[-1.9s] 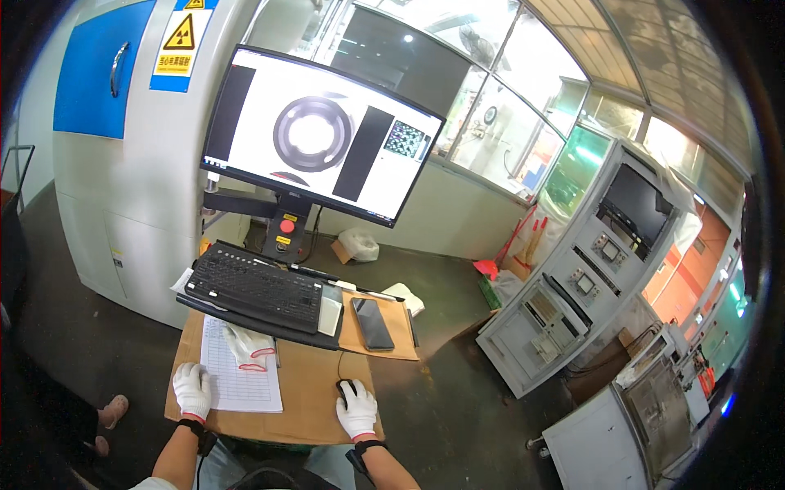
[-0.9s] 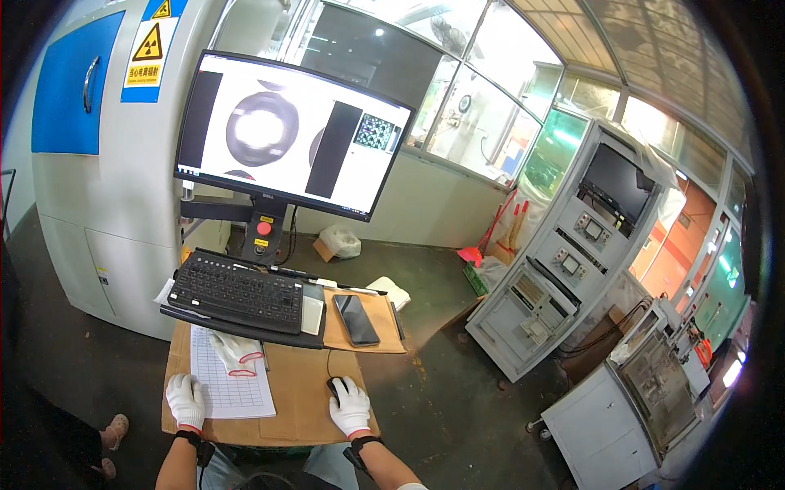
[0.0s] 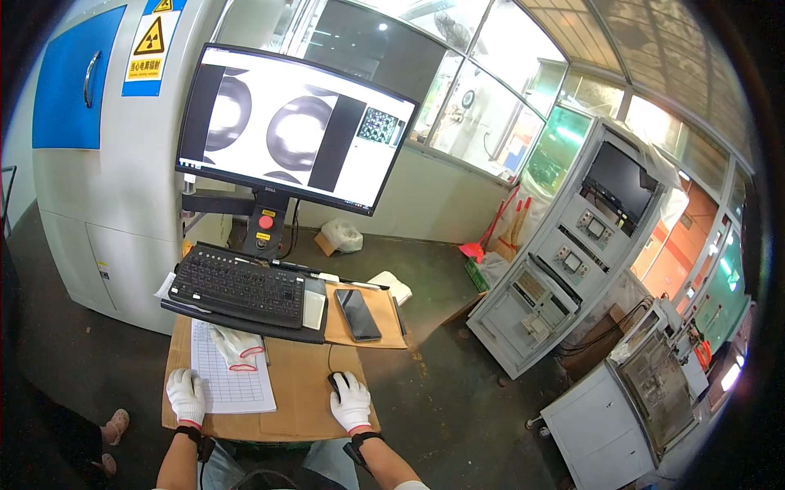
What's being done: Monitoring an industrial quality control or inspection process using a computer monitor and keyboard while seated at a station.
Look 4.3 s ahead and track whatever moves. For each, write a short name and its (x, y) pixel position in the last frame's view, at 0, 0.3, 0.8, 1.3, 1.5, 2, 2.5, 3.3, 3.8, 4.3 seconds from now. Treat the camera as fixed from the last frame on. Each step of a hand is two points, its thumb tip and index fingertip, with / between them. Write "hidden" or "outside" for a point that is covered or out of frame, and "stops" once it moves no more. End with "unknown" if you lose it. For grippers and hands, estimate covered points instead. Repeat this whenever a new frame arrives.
left hand: (197, 382)/(191, 374) (196, 382)/(191, 376) (199, 382)/(194, 376) (200, 382)/(194, 375) (199, 381)/(194, 376) (198, 381)/(194, 375) (199, 380)/(191, 370) (186, 374)/(177, 364) (201, 394)/(186, 377) (200, 395)/(187, 380)

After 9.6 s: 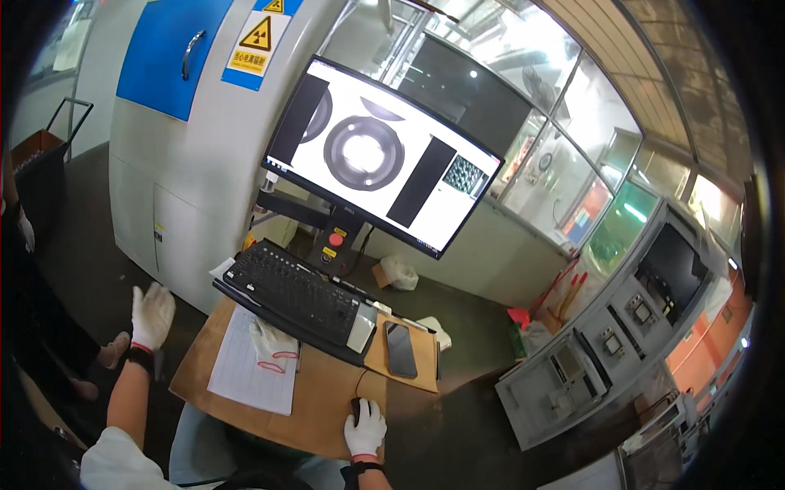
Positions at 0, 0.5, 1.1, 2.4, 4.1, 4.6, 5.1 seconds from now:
left hand: (132, 297)/(151, 290) (167, 305)/(180, 306) (207, 375)/(201, 364) (202, 372)/(198, 362) (213, 375)/(202, 350) stops

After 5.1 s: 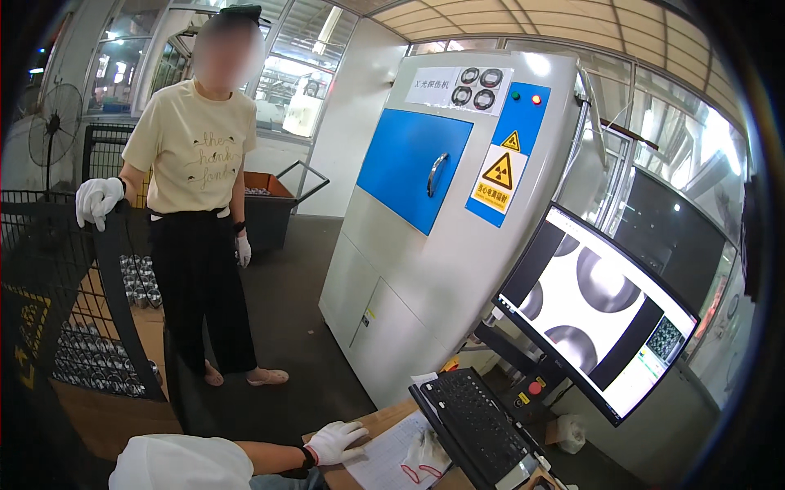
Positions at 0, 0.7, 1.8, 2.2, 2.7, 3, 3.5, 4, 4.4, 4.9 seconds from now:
left hand: (363, 451)/(365, 432) (356, 448)/(362, 430) (353, 447)/(358, 431) (349, 445)/(354, 429) stops

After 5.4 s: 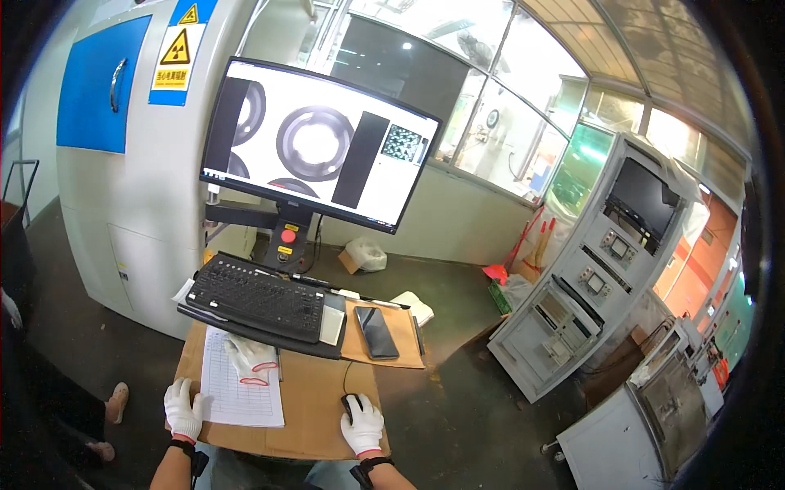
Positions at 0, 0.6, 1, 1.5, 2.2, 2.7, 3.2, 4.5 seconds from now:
left hand: (198, 399)/(186, 383) (197, 400)/(186, 382) (196, 399)/(185, 382) (197, 400)/(185, 383) (186, 389)/(175, 374) (201, 399)/(192, 384) stops

